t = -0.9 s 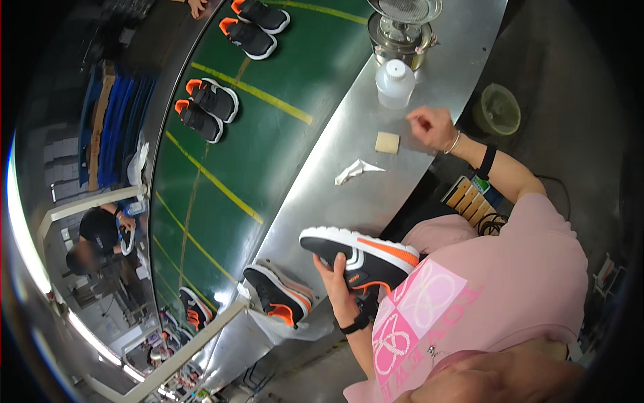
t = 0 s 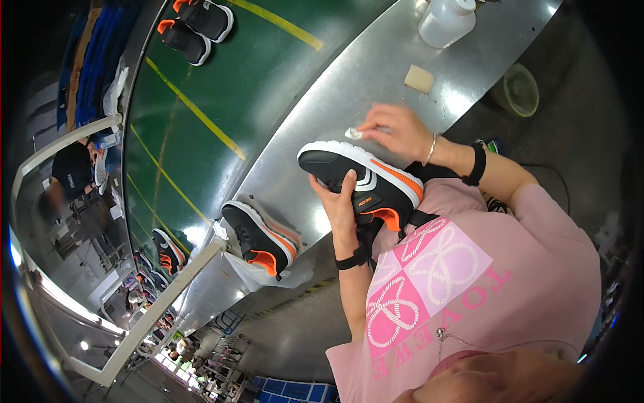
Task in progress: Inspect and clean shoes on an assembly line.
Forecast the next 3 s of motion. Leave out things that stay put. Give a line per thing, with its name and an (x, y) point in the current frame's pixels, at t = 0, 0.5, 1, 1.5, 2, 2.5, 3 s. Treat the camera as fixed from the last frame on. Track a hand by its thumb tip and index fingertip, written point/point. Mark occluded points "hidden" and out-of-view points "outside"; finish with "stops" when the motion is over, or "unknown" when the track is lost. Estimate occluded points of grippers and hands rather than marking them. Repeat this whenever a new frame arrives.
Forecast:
small white cloth: (355, 133) (329, 144) (331, 145) (329, 145) (338, 143) (468, 52) hidden
right hand: (367, 136)/(364, 132) (344, 146)/(341, 142) (345, 147)/(341, 144) (344, 145)/(343, 143) (350, 144)/(348, 142) (462, 29)/(459, 21) outside

